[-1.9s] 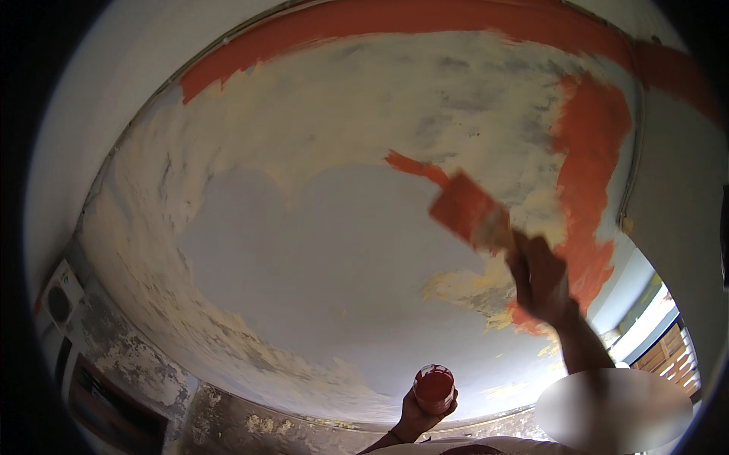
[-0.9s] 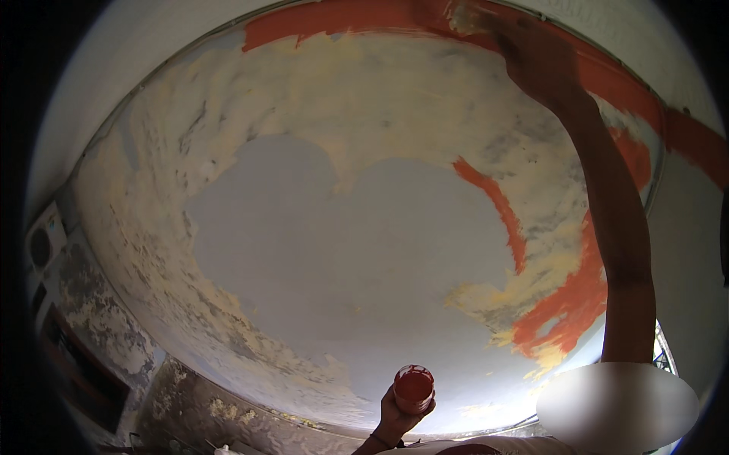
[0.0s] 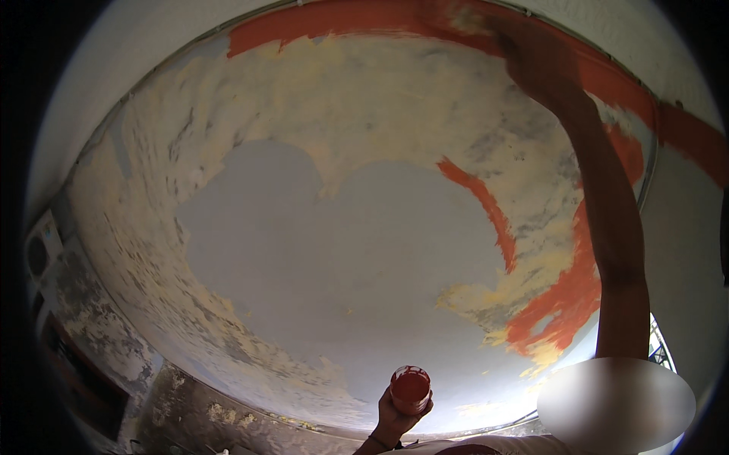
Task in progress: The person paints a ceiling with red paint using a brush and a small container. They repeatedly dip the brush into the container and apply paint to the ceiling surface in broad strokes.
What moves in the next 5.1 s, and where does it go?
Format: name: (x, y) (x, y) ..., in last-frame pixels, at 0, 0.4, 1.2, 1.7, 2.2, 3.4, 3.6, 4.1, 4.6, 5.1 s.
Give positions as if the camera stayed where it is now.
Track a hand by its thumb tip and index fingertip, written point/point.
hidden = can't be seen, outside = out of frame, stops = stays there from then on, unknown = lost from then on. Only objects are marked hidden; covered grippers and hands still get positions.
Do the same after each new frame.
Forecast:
wide paint brush: (462, 18) (476, 18) (442, 13) (480, 9) (538, 16) (600, 58) (557, 45) (616, 73) (571, 78) (579, 84)
right hand: (501, 36)/(492, 16) (526, 57)/(497, 23) (497, 35)/(458, 7) (527, 26)/(501, 8) (573, 25)/(553, 9) (621, 79)/(607, 61) (589, 63)/(576, 44) (633, 105)/(628, 81) (570, 107)/(571, 81) (604, 96)/(600, 73)

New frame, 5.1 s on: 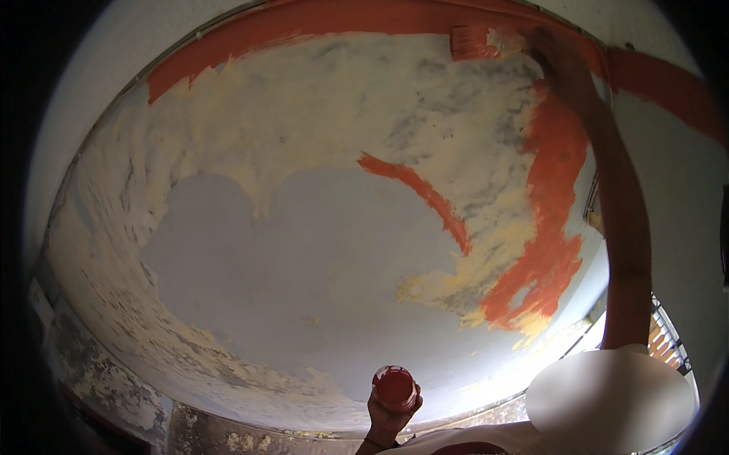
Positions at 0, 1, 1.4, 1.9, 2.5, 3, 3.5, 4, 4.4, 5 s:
wide paint brush: (499, 42) (566, 27) (526, 47) (532, 68) (438, 256) (230, 36) (241, 7) (237, 23) (236, 24) (233, 8)
small red paint container: (393, 388) (403, 381) (409, 385) (401, 387) (385, 397) (372, 408) (343, 408) stops
left hand: (373, 383)/(398, 373) (384, 375)/(410, 368) (391, 378)/(415, 371) (384, 378)/(409, 371) (360, 393)/(386, 381) (346, 407)/(366, 392) (317, 409)/(338, 393) (324, 411)/(349, 394) stops
right hand: (531, 49)/(520, 25) (568, 59)/(569, 52) (526, 71)/(539, 71) (535, 90)/(544, 90) (447, 277)/(444, 285) (244, 50)/(262, 62) (235, 25)/(230, 45) (230, 39)/(224, 59) (237, 36)/(230, 54) (222, 22)/(217, 38)

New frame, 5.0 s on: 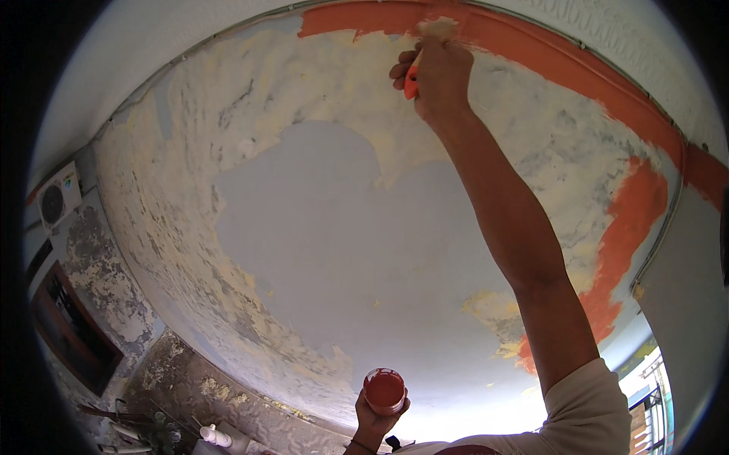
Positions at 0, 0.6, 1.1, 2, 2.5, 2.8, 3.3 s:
wide paint brush: (436, 30) (403, 39) (393, 33) (403, 21) (465, 43) (486, 45) (529, 130)
right hand: (423, 37)/(414, 49) (395, 50)/(385, 65) (385, 48)/(376, 61) (398, 34)/(393, 45) (446, 51)/(439, 60) (474, 56)/(465, 66) (515, 162)/(502, 176)

